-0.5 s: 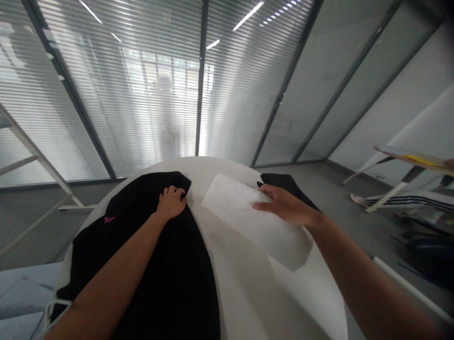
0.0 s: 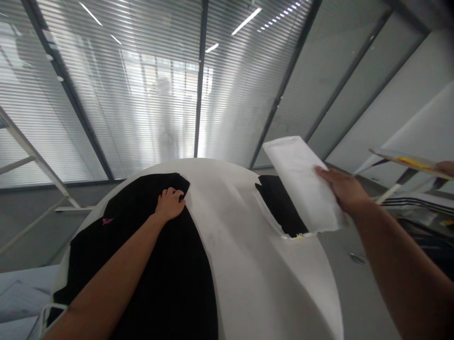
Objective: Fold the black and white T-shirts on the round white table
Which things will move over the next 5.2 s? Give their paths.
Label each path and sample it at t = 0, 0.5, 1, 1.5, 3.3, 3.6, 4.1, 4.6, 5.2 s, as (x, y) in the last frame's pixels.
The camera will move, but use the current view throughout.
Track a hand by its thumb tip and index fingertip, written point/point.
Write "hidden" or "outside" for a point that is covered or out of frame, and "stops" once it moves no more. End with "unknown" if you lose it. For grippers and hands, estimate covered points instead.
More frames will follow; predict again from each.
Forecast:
white T-shirt: (305, 184) (289, 203) (294, 202) stops
black T-shirt with pink lettering: (147, 259) (147, 259) (147, 259) (147, 259) hidden (155, 267) (151, 272) (157, 257) (164, 251)
right hand: (309, 176)/(307, 184) (298, 193)/(300, 190) (236, 202)/(235, 192) (225, 212)/(224, 202) (224, 212)/(225, 202) (224, 212)/(224, 202) (224, 212)/(224, 202) (229, 205)/(224, 197) (206, 222)/(201, 217)

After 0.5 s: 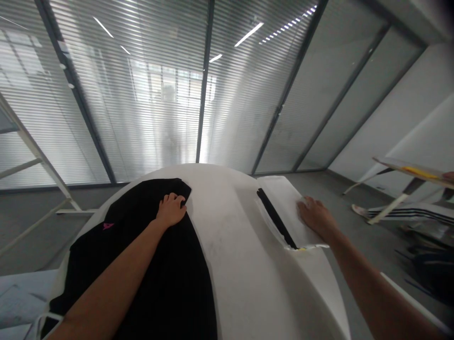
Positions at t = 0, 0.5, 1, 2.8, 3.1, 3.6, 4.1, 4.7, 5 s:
black T-shirt with pink lettering: (147, 263) (147, 263) (147, 263) hidden (154, 276) (151, 282) (156, 265) (164, 260) (175, 256)
right hand: (301, 202)/(304, 199) (238, 209)/(237, 199) (226, 219)/(225, 209) (226, 219)/(226, 209) (226, 220)/(226, 209) (225, 219)/(226, 209) (231, 213)/(225, 205) (207, 230)/(203, 224) (234, 217)/(230, 217)

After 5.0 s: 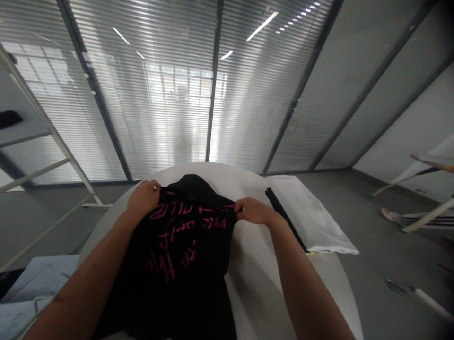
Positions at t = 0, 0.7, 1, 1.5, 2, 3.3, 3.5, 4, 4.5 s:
black T-shirt with pink lettering: (177, 250) (195, 258) (195, 257) (197, 255) (197, 254) (200, 249) (198, 250) (194, 246) (180, 224)
left hand: (159, 188)/(160, 189) (179, 201)/(178, 190) (179, 203)/(180, 192) (176, 192)/(174, 191) (171, 181)/(170, 180) (195, 208)/(202, 194) (212, 237)/(229, 227) (217, 232)/(220, 230) (202, 195)/(202, 196)
right hand: (238, 216)/(235, 216) (244, 195)/(240, 193) (247, 194)/(243, 191) (240, 199)/(243, 201) (236, 220)/(228, 206) (241, 209)/(241, 189) (252, 204)/(243, 187) (247, 190)/(245, 185) (228, 232)/(226, 218)

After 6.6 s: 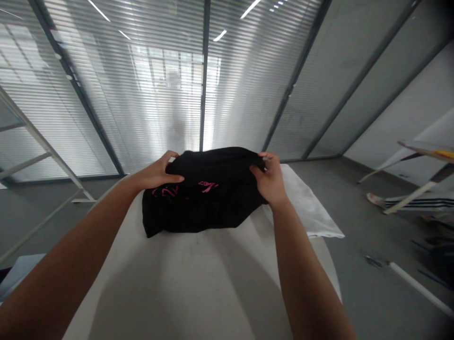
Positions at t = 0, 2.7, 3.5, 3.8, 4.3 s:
black T-shirt with pink lettering: (204, 192) (195, 222) (190, 208) (192, 207) (191, 215)
right hand: (252, 167)/(260, 157) (226, 241)/(211, 210) (251, 191)/(242, 163) (245, 207)/(230, 176) (247, 209)/(236, 185)

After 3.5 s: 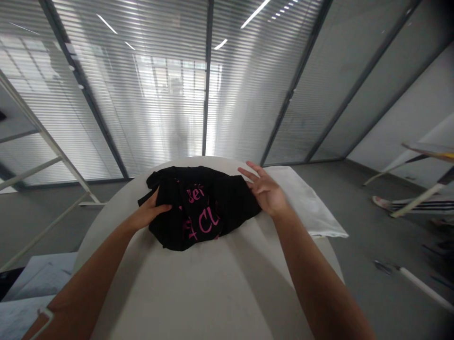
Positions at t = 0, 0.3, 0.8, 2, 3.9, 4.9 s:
black T-shirt with pink lettering: (199, 208) (200, 207) (199, 215) (188, 202) (199, 242) (196, 236)
left hand: (172, 203)/(170, 183) (164, 192)/(164, 180) (156, 199)/(161, 202) (143, 183)/(142, 177) (180, 184)/(165, 182) unknown
right hand: (256, 191)/(247, 165) (251, 207)/(236, 178) (253, 209)/(242, 186) (246, 177)/(250, 176) (220, 189)/(225, 186) (218, 192)/(227, 184)

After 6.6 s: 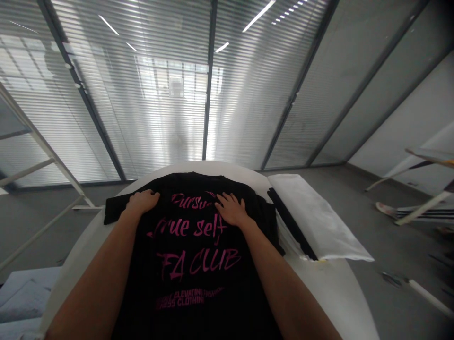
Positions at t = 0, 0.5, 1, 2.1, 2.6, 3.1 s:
black T-shirt with pink lettering: (197, 253) (196, 253) (197, 253) (201, 264) (207, 278) (203, 261)
right hand: (216, 203)/(217, 195) (210, 212)/(208, 200) (225, 202)/(233, 197) (280, 287)/(264, 277) (243, 233)/(240, 233) (223, 197)/(230, 192)

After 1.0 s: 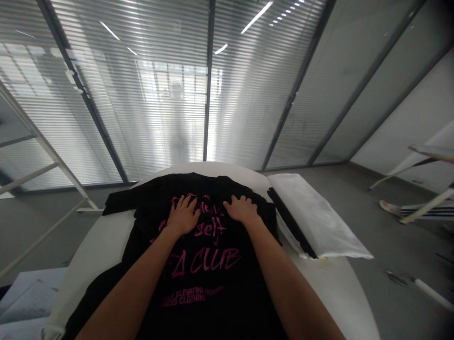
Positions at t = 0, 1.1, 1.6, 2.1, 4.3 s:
black T-shirt with pink lettering: (199, 252) (203, 263) (208, 276) (204, 260) (204, 256)
left hand: (199, 209)/(197, 198) (207, 312)/(207, 314) (184, 207)/(178, 213) (165, 187)/(162, 186) unknown
right hand: (226, 202)/(234, 197) (280, 284)/(265, 274) (244, 232)/(241, 232) (224, 197)/(230, 192) (220, 205)/(220, 197)

